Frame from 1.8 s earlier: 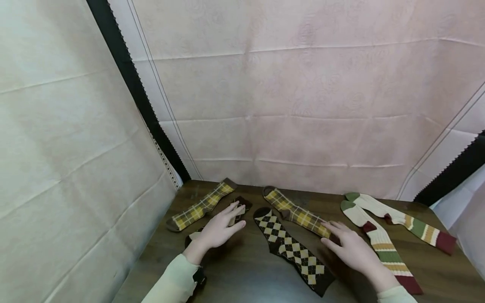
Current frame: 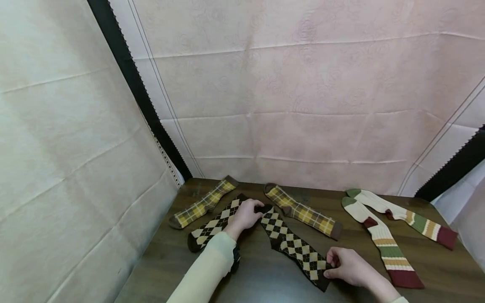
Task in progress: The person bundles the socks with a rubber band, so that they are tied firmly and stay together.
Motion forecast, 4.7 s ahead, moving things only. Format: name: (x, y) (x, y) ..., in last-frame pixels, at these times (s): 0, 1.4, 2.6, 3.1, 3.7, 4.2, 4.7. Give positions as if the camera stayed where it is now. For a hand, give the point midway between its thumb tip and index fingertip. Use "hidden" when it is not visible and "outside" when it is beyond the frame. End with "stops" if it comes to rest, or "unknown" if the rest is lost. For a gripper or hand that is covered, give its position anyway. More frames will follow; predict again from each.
brown argyle sock: (292, 245) (292, 245) (294, 246) (290, 244) (287, 254) stops
left hand: (262, 210) (260, 213) (256, 220) (246, 226) (244, 234) (244, 241) (243, 245)
right hand: (326, 268) (328, 265) (337, 246) (328, 244) (328, 249) (326, 252) (327, 253)

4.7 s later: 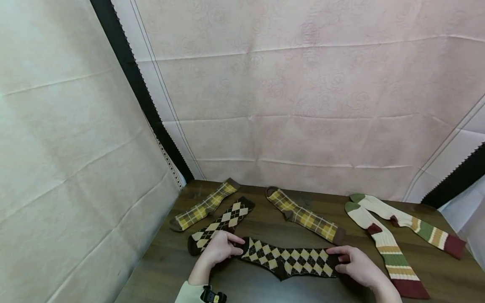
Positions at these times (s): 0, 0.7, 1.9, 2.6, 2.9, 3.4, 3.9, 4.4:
brown argyle sock: (287, 262) (286, 261) (286, 262) (287, 265) (286, 266) (274, 270) stops
left hand: (243, 249) (243, 249) (243, 249) (243, 249) (242, 244) (228, 238) (200, 234) (187, 237)
right hand: (329, 259) (330, 262) (331, 262) (330, 261) (331, 258) (311, 238) (272, 229) (255, 213)

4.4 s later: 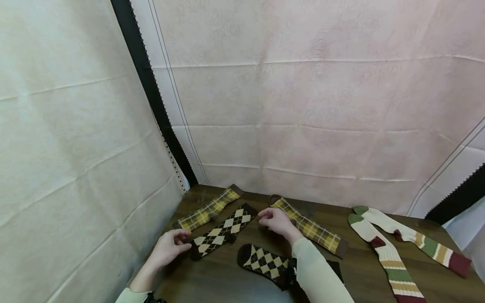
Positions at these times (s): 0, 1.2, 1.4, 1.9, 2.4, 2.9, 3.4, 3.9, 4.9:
brown argyle sock: (224, 232) (224, 234) (224, 234) (224, 235) (223, 235) (223, 235) (225, 233) (232, 230) (275, 244)
left hand: (189, 240) (194, 247) (194, 247) (196, 248) (195, 247) (191, 241) (192, 235) (195, 227) (233, 223)
right hand: (258, 219) (252, 213) (253, 214) (253, 216) (253, 217) (254, 219) (254, 215) (264, 216) (313, 239)

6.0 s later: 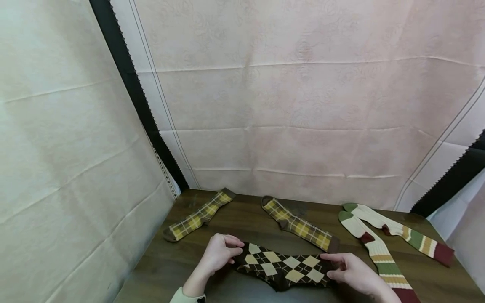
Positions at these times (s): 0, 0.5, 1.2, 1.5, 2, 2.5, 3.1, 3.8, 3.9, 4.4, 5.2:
left hand: (242, 249) (246, 253) (248, 252) (248, 254) (246, 254) (246, 258) (244, 258) (244, 258) (245, 257) (244, 248) (251, 236)
right hand: (322, 264) (323, 268) (328, 271) (329, 274) (331, 276) (331, 275) (331, 275) (332, 275) (332, 275) (332, 265) (330, 238)

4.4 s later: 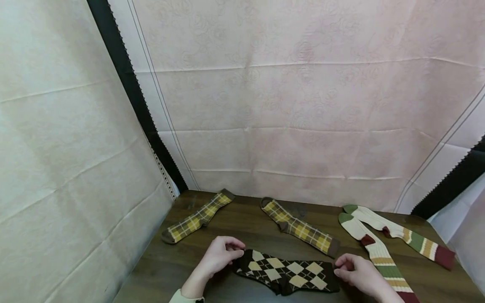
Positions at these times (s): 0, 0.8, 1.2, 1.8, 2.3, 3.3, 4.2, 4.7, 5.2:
yellow plaid sock: (295, 227) (295, 227) (295, 227) (295, 228) (296, 230) (299, 236) (297, 237) stops
left hand: (243, 251) (250, 239) (250, 233) (251, 232) (258, 224) (268, 213) (259, 217) (257, 219) (260, 215)
right hand: (332, 268) (330, 240) (329, 242) (328, 242) (327, 245) (331, 252) (333, 245) stops

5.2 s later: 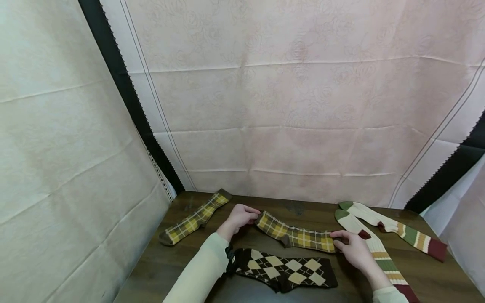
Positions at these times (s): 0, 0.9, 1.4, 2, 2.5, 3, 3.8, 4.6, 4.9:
yellow plaid sock: (294, 237) (292, 234) (287, 246) (282, 264) (282, 269) stops
left hand: (258, 215) (252, 214) (244, 222) (238, 238) (239, 243) (237, 245) (236, 250) (235, 256) (234, 258)
right hand: (331, 238) (335, 236) (331, 246) (328, 263) (328, 266) (326, 269) stops

